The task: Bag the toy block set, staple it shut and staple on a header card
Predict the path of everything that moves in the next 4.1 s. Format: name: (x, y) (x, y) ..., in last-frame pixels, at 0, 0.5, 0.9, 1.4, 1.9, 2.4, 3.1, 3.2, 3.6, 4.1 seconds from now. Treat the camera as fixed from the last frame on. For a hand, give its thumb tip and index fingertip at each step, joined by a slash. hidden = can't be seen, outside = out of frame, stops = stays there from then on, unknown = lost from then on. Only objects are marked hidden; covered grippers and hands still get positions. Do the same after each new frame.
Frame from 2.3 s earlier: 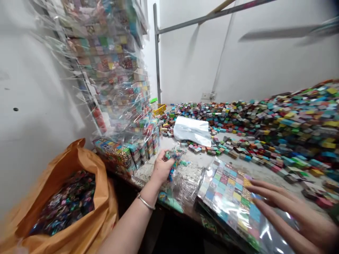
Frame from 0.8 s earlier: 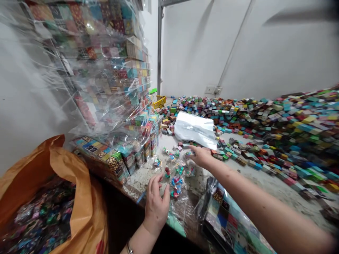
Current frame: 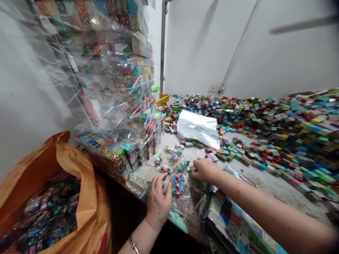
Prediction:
bunch of green toy packets: (182, 166) (186, 164) (194, 159) (188, 159) (180, 155) (182, 158) (169, 150) (172, 146) (190, 149) (193, 169)
bunch of multicolored toy packets: (166, 169) (166, 169) (166, 169) (166, 169) (166, 169) (166, 169) (166, 169) (166, 169) (169, 162) (175, 163)
left hand: (168, 183)/(167, 174) (168, 183)/(168, 175) (168, 183)/(169, 175) (168, 184)/(171, 178) (169, 185)/(173, 179) (170, 185)/(174, 182) (169, 186)/(175, 183) (169, 185)/(174, 182) (171, 165)/(170, 158) (178, 161)/(179, 160)
right hand: (192, 172)/(195, 170) (185, 164)/(189, 159) (194, 158)/(194, 155) (186, 161)/(189, 160) (180, 155)/(181, 151) (180, 154)/(183, 153) (169, 146)/(172, 146) (173, 143)/(176, 142) (190, 146)/(196, 146) (191, 163)/(192, 157)

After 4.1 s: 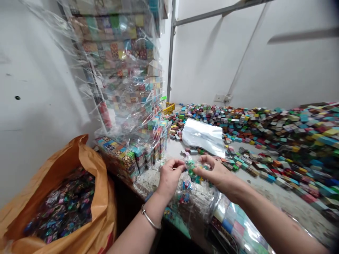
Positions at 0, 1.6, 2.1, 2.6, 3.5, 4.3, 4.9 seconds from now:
bunch of green toy packets: (195, 171) hidden hidden hidden outside outside outside
bunch of multicolored toy packets: (180, 168) (171, 181) (191, 212) outside (236, 224) stops
left hand: (183, 166)/(183, 165) (174, 186)/(171, 178) (194, 215)/(194, 206) outside (241, 233)/(246, 223) stops

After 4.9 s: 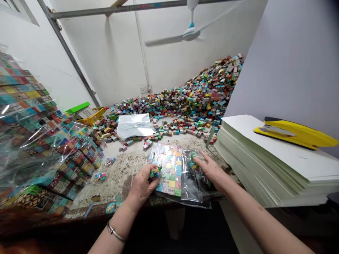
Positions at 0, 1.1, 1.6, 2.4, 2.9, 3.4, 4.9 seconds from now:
clear bag with colorful block set: (168, 169) (168, 169) (168, 169) (168, 169) (160, 168) (158, 165) (144, 165)
bunch of green toy packets: (195, 164) (188, 164) (187, 160) (185, 166) (186, 162) hidden hidden
bunch of multicolored toy packets: (155, 172) (155, 173) (155, 172) (156, 171) (205, 178) (192, 166) (176, 171)
left hand: (156, 175)/(156, 169) (157, 175)/(157, 169) (157, 175)/(157, 169) (160, 174)/(159, 167) (198, 184)/(200, 177) (187, 170)/(188, 168) (174, 176)/(170, 160)
right hand: (194, 156)/(198, 151) (192, 165)/(186, 150) (188, 154)/(191, 149) (187, 168)/(191, 153) (197, 164)/(191, 157) (200, 157)/(201, 151) (176, 157)/(178, 163)

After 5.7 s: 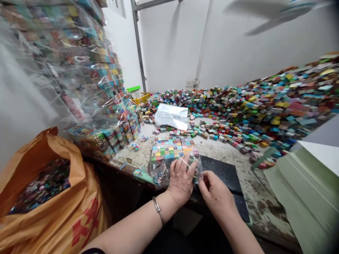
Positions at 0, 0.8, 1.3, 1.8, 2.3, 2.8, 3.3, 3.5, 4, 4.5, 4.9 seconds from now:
clear bag with colorful block set: (173, 153) (173, 148) (187, 146) (189, 147) (190, 147) (191, 148) (191, 148) stops
bunch of multicolored toy packets: (195, 178) (195, 165) (205, 170) (206, 174) (206, 174) (206, 174) (206, 174) (206, 174) (206, 174) (206, 174) (206, 178)
left hand: (193, 176)/(196, 162) (200, 170)/(201, 155) (214, 180)/(208, 154) (199, 177)/(200, 153) (191, 187)/(201, 178) (170, 165)/(168, 167) (171, 159)/(168, 160) (171, 160)/(169, 162) (171, 157)/(169, 165) (171, 164)/(169, 161) (181, 164)/(185, 154)
right hand: (199, 177)/(201, 176) (205, 162)/(202, 161) (212, 169)/(212, 164) (204, 185)/(201, 183) (199, 176)/(194, 166) (189, 168)/(193, 160) (183, 167)/(186, 161) (176, 168)/(180, 157) (179, 158)/(182, 153) (182, 169)/(182, 157) (204, 186)/(206, 171)

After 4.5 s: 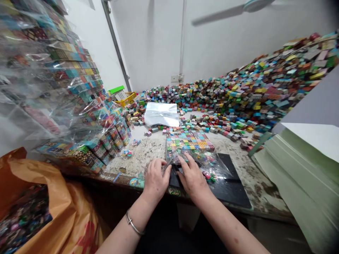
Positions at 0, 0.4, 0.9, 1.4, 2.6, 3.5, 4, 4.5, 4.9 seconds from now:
clear bag with colorful block set: (190, 146) (189, 144) (188, 144) (186, 143) (188, 144) (187, 144) (187, 143) (187, 143) (186, 140)
left hand: (169, 166)/(167, 163) (179, 164)/(182, 153) (175, 165)/(180, 158) (176, 165)/(180, 158) (181, 169)/(183, 159) (178, 167)/(183, 160) (178, 168)/(182, 161) (180, 171)/(184, 165) (194, 168)/(193, 150)
right hand: (181, 169)/(179, 157) (206, 184)/(205, 168) (199, 172)/(194, 168) (202, 173)/(198, 169) (207, 173)/(204, 171) (196, 162)/(190, 156) (188, 166)/(192, 162) (184, 160)/(190, 163) (189, 162)/(188, 160)

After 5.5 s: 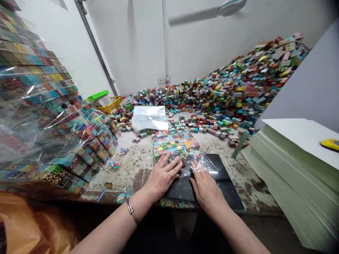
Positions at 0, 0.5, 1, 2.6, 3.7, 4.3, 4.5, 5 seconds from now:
clear bag with colorful block set: (176, 147) (175, 146) (175, 145) (173, 148) (178, 135) (200, 165) (199, 167) (194, 173)
left hand: (178, 175)/(183, 164) (176, 173)/(182, 166) (177, 174)/(182, 167) (156, 180)/(159, 166) (134, 106)/(141, 109) (156, 126)/(161, 139) (155, 124)/(163, 133) (155, 125)/(164, 131)

